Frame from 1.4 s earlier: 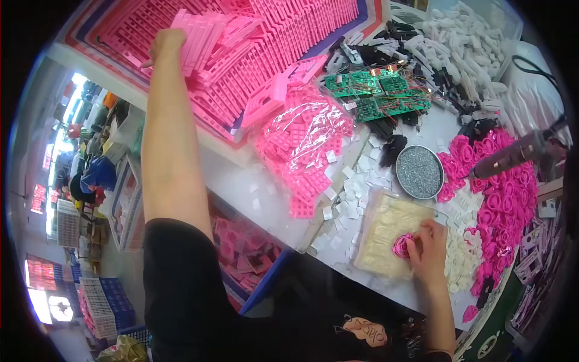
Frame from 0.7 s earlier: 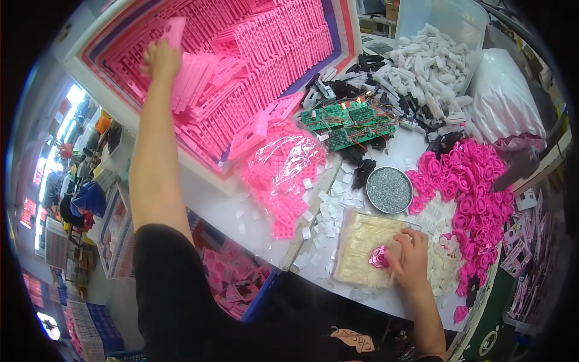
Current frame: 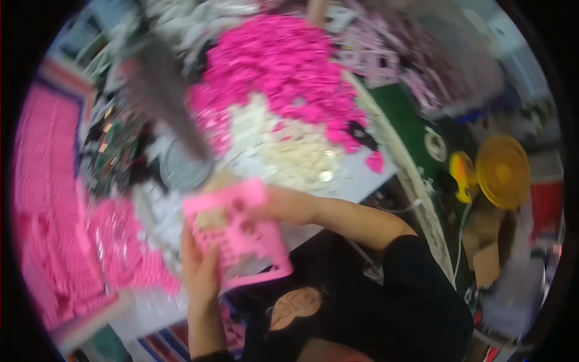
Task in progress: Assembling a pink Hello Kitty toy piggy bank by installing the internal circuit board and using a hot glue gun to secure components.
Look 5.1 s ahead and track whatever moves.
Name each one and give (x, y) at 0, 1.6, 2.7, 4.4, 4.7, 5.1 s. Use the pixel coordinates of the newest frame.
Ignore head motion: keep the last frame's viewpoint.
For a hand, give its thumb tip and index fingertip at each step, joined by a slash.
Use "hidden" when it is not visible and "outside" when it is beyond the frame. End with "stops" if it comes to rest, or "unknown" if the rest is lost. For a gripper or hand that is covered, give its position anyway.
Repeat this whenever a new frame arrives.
pink plastic front panel: (237, 233) (202, 199) (210, 212) (206, 204) (208, 206) (192, 216)
Hello Kitty printed faceplate: hidden (194, 230) (202, 237) (207, 217) (208, 218) (199, 228)
left hand: (216, 245)/(192, 215) (201, 237)/(154, 230) (212, 240)/(163, 224) (157, 229)/(183, 225) (177, 235)/(192, 230) (147, 233)/(152, 217)
right hand: (247, 217)/(237, 217) (225, 233)/(216, 200) (228, 252)/(217, 208) (248, 240)/(231, 214) (248, 238)/(231, 217) (245, 231)/(229, 214)

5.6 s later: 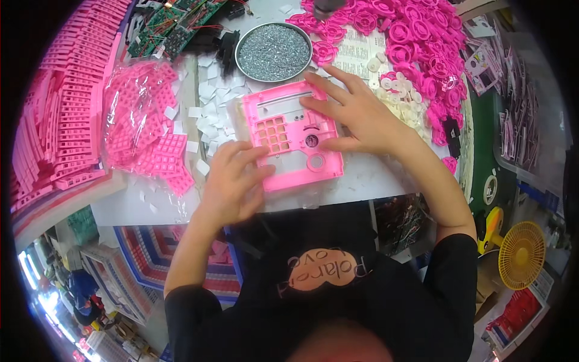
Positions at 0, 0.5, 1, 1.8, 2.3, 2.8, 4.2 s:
small white plastic disc: hidden hidden (336, 94) hidden hidden (307, 140) (307, 140)
left hand: (257, 189)/(267, 171) (293, 180)/(297, 150) (297, 165)/(296, 152) (294, 170)/(296, 147) (292, 168)/(294, 149) (169, 99)/(163, 101) (276, 53)/(269, 46)
right hand: (323, 140)/(307, 101) (346, 100)/(341, 76) (342, 99)/(339, 88) (311, 135)/(311, 128) (310, 133)/(309, 119) (321, 141)/(325, 123) outside

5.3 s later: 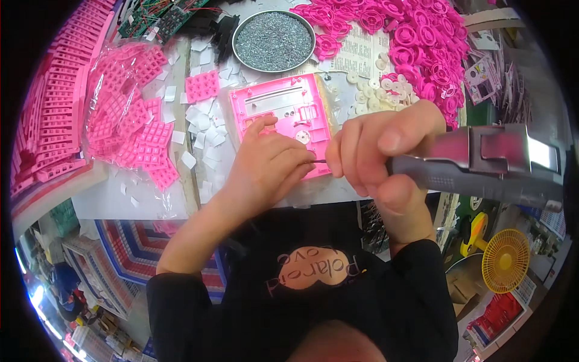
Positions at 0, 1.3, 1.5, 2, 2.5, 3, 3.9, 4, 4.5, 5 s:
pink button keypad: (202, 86) (202, 86) (206, 80) (241, 151) (260, 140) (247, 132) (257, 137) stops
grey electric screwdriver: (470, 167) (452, 83) (457, 33) hidden hidden hidden hidden hidden hidden hidden
circuit board with wires: hidden hidden hidden hidden hidden hidden outside outside outside (210, 119)
left hand: (309, 167)/(308, 160) (240, 110)/(239, 92) (196, 95)/(193, 83) (217, 142)/(248, 139) (212, 158)/(220, 142) (184, 136)/(188, 121) outside outside outside (196, 148)/(188, 111)
right hand: (393, 209)/(383, 129) (383, 92)/(379, 41) (387, 42)/outside (273, 134)/(254, 116) (266, 129)/(265, 117) (277, 195)/(256, 142) (280, 196)/(260, 142) (278, 198)/(257, 145) (264, 134)/(240, 87) (225, 108)/(213, 96)

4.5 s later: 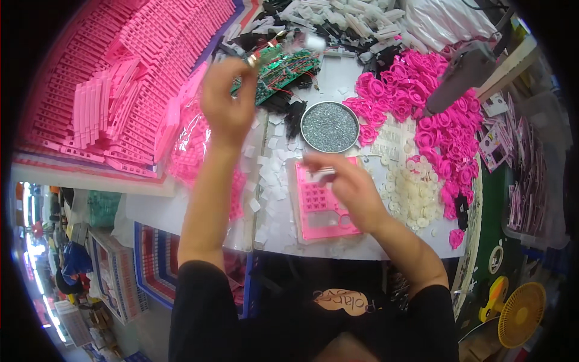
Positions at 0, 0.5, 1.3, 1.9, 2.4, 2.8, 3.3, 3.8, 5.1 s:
circuit board with wires: (264, 58) (286, 177) (271, 184) (272, 191) (296, 222) (349, 258) (320, 196) stops
left hand: (253, 71)/(246, 67) (272, 194)/(270, 168) (261, 192)/(279, 182) (271, 200)/(279, 180) (299, 232)/(306, 215) (337, 271)/(344, 260) (315, 260)/(317, 227) (314, 235)/(312, 209) (324, 115)/(317, 114)
right hand: (320, 192)/(308, 160) (300, 172)/(292, 163) (312, 165)/(308, 174) (298, 199)/(295, 177) (388, 254)/(385, 257) (360, 264)/(347, 233) (324, 185)/(323, 180) (319, 185)/(313, 172) (327, 222)/(319, 199)

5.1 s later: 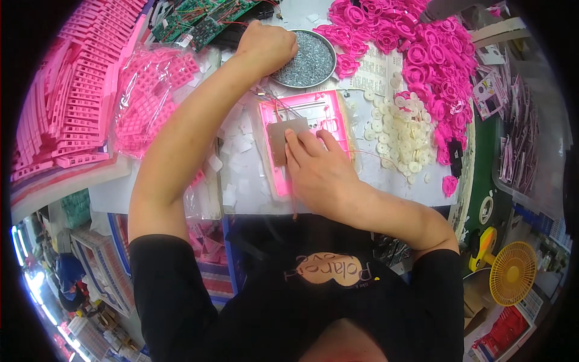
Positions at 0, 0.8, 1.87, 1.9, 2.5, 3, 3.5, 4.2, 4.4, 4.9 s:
grey electric screwdriver: (452, 7) (452, 7) (418, 137) (418, 136) (404, 95) (465, 76) (465, 114) (458, 148) (458, 131) (402, 147)
left hand: (292, 46)/(282, 46) (292, 158)/(293, 151) (299, 165)/(294, 161) (300, 165)/(295, 162) (296, 165)/(296, 162) (303, 98)/(299, 96) (312, 67)/(298, 64) (318, 157)/(311, 152) (295, 66)/(289, 57) (300, 60)/(287, 64)
right hand: (306, 172)/(292, 144) (505, 92)/(515, 70) (300, 153)/(309, 130) (300, 154)/(309, 131) (293, 115)/(299, 103) (382, 71)/(376, 38) (386, 103)/(393, 73) (374, 156)/(379, 114) (368, 133)/(377, 99) (293, 160)/(303, 139)

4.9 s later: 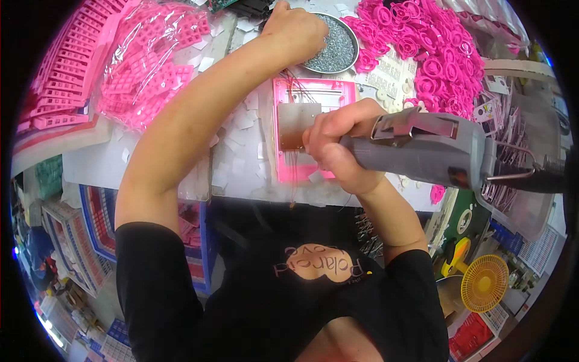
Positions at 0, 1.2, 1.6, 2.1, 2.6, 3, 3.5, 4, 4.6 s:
grey electric screwdriver: (412, 152) (418, 114) (377, 87) (458, 46) (467, 55) (473, 62) (480, 71) (480, 71) hidden
left hand: (318, 45)/(303, 46) (293, 143)/(281, 140) (292, 189)/(277, 193) (259, 170)/(255, 165) (268, 189)/(282, 184) (267, 157)/(272, 148) (284, 155)/(284, 147) (283, 153)/(284, 149) (287, 156)/(286, 153)
right hand: (314, 147)/(331, 126) (305, 106)/(316, 85) (269, 101)/(284, 89) (393, 47)/(411, 5) (327, 172)/(319, 167) (304, 154)/(305, 147) (299, 146)/(299, 138) (306, 145)/(306, 138) (308, 142)/(308, 133)

